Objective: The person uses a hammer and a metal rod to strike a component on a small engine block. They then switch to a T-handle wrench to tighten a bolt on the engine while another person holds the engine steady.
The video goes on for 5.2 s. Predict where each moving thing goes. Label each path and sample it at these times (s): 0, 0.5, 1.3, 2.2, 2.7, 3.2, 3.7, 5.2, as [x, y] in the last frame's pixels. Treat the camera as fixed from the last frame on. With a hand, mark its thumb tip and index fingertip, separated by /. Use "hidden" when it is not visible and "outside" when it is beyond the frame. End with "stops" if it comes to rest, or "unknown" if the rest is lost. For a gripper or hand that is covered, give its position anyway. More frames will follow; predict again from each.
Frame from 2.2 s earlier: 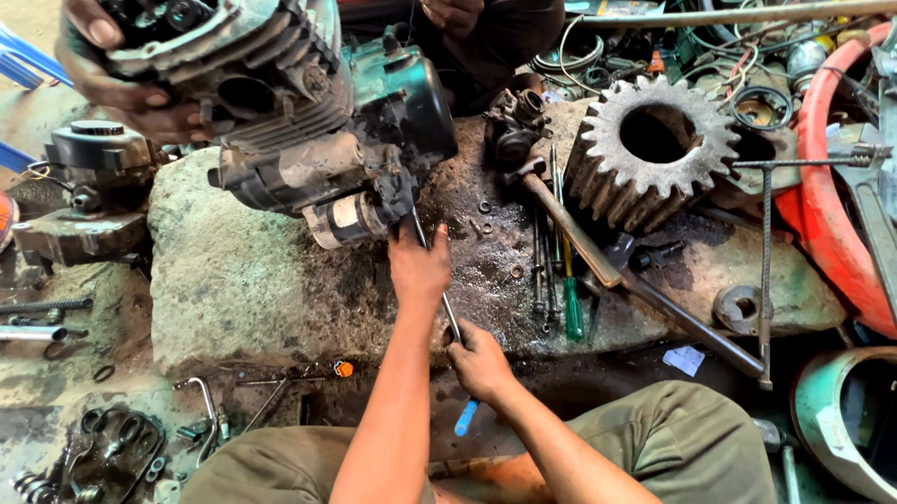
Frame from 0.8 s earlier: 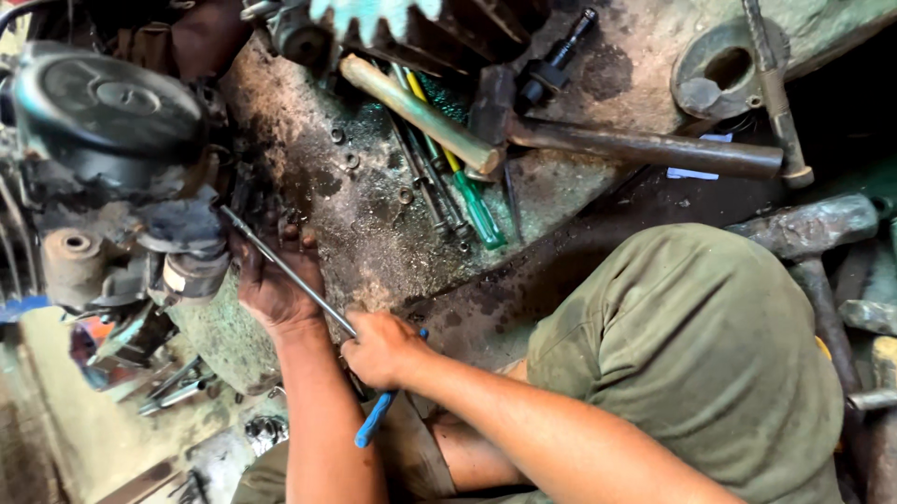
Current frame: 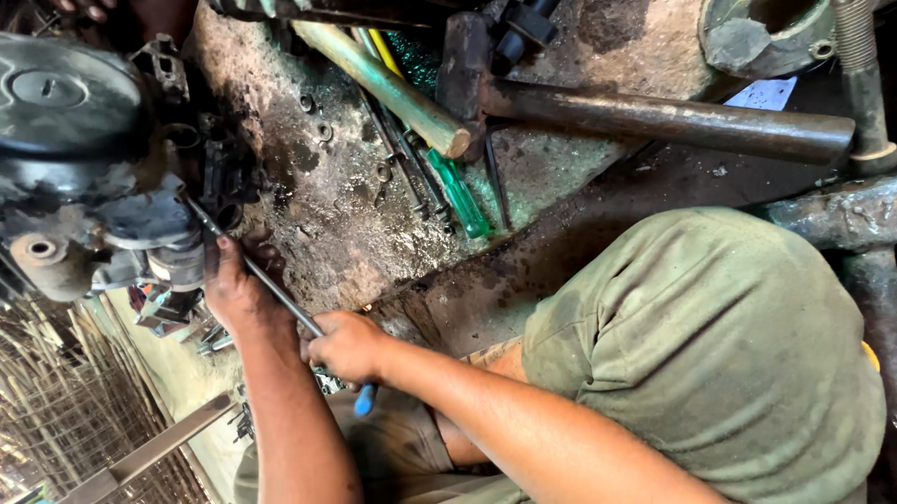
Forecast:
blue T-handle wrench: [289, 302] [284, 291] [328, 278] [390, 253] [351, 281] [366, 283] [354, 315] [352, 290]
left hand: [223, 239]/[221, 229] [271, 295]/[283, 275] [315, 314]/[337, 303] [420, 299]/[447, 294] [398, 367]/[437, 361] [386, 337]/[435, 337] [411, 346]/[430, 343] [449, 362]/[451, 350]
right hand: [314, 353]/[312, 353] [305, 336]/[301, 337] [351, 288]/[334, 308] [369, 284]/[375, 296] [349, 292]/[374, 284] [413, 351]/[418, 329] [354, 428]/[372, 385] [413, 371]/[444, 342]

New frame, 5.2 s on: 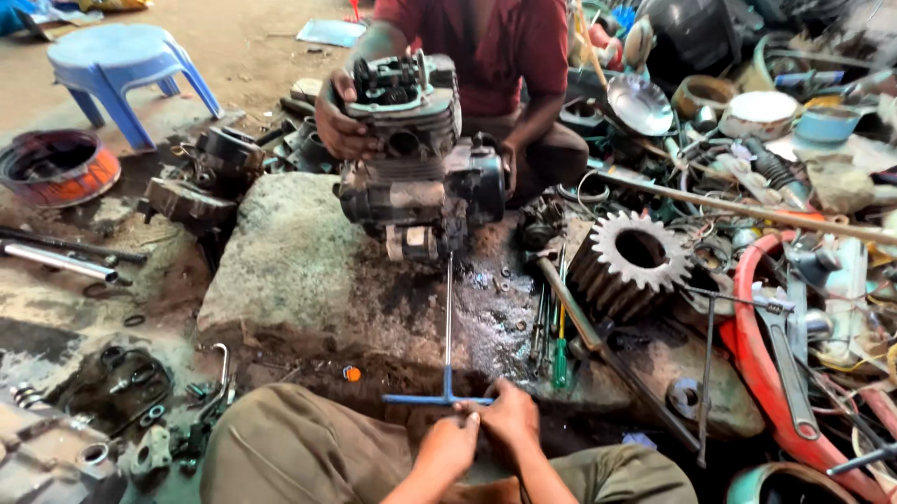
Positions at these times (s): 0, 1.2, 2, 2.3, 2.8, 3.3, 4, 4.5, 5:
left hand: [477, 417]/[462, 419] [434, 381]/[456, 394] [436, 382]/[452, 395] [440, 383]/[431, 410] [461, 379]/[453, 395] [443, 398]/[421, 399] [442, 384]/[462, 410] [461, 393]/[445, 396] [445, 380]/[451, 410]
right hand: [466, 405]/[495, 398] [468, 388]/[476, 394] [491, 389]/[505, 391] [477, 389]/[486, 387] [494, 374]/[506, 384] [463, 391]/[480, 398] [492, 389]/[505, 398] [484, 382]/[488, 379] [499, 374]/[501, 383]

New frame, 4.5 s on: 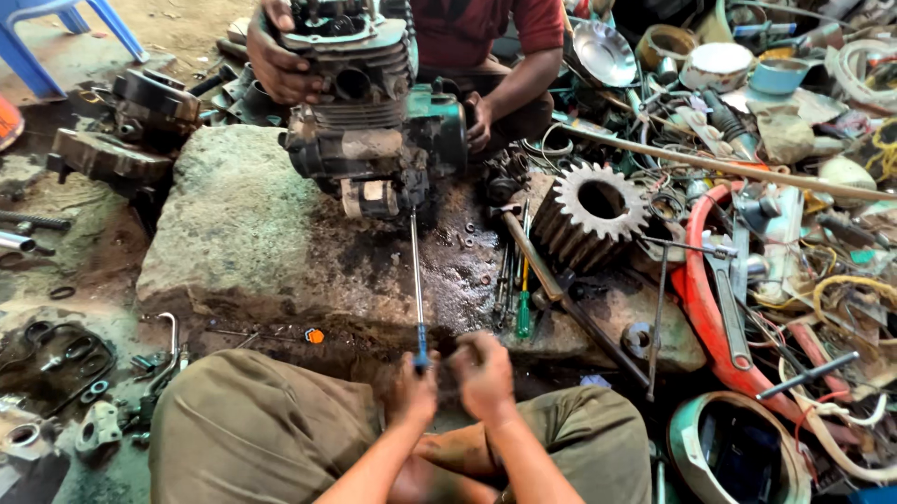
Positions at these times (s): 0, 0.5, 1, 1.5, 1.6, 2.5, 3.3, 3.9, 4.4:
left hand: [434, 361]/[417, 365] [416, 349]/[423, 378] [436, 359]/[418, 364] [424, 348]/[434, 369] [421, 353]/[419, 373] [418, 357]/[407, 366] [423, 357]/[409, 375] [416, 343]/[434, 368] [426, 346]/[431, 370]
right hand: [457, 350]/[461, 346] [472, 341]/[473, 350] [450, 346]/[456, 338] [465, 345]/[476, 352] [439, 360]/[461, 367] [422, 358]/[446, 367] [445, 347]/[463, 352] [462, 341]/[466, 362] [461, 353]/[468, 362]

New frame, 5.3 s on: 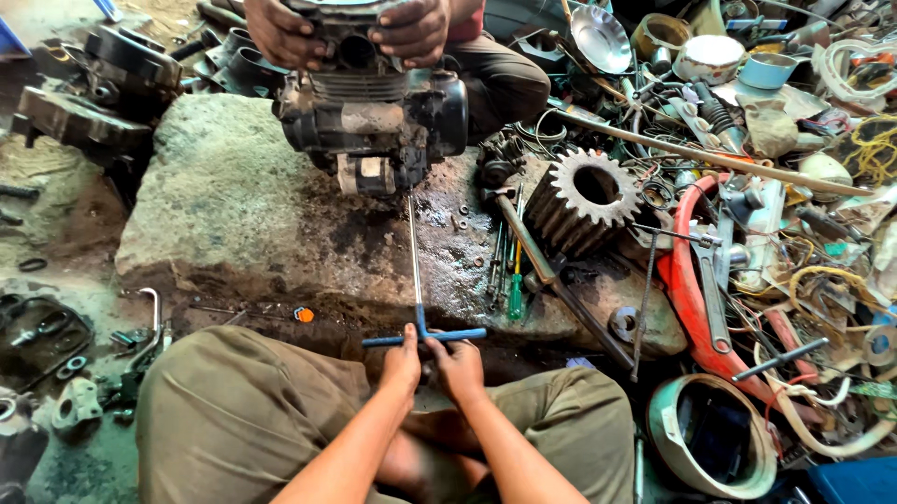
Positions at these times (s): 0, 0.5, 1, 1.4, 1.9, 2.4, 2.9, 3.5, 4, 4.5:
left hand: [410, 329]/[422, 357] [421, 284]/[404, 295] [431, 278]/[417, 294] [430, 278]/[417, 295] [434, 276]/[419, 292] [435, 273]/[423, 291] [427, 264]/[418, 281] [419, 258]/[409, 275] [416, 252]/[409, 271] [412, 243]/[419, 261]
right hand: [429, 340]/[432, 334] [415, 351]/[410, 325] [470, 328]/[471, 330] [471, 341]/[456, 356] [475, 344]/[452, 353] [446, 358]/[441, 328] [427, 366]/[430, 340] [402, 361]/[400, 355] [383, 378]/[389, 357] [429, 346]/[426, 347]

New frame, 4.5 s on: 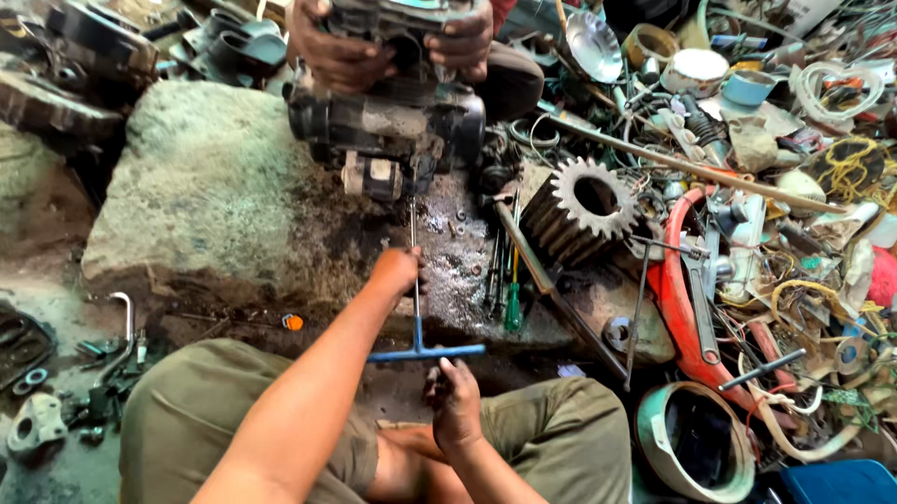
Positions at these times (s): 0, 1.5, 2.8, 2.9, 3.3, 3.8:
blue T-handle wrench: [416, 291] [405, 293] [405, 297] [405, 306] [396, 315] [385, 314]
left hand: [418, 247]/[424, 265] [409, 229]/[417, 245] [406, 243]/[418, 255] [408, 250]/[419, 262] [342, 202]/[342, 208] [340, 176]/[335, 168]
right hand: [444, 357]/[439, 357] [417, 372]/[413, 352] [407, 350]/[395, 349] [402, 351]/[395, 349] [385, 350]/[389, 356] [379, 357]/[384, 356]

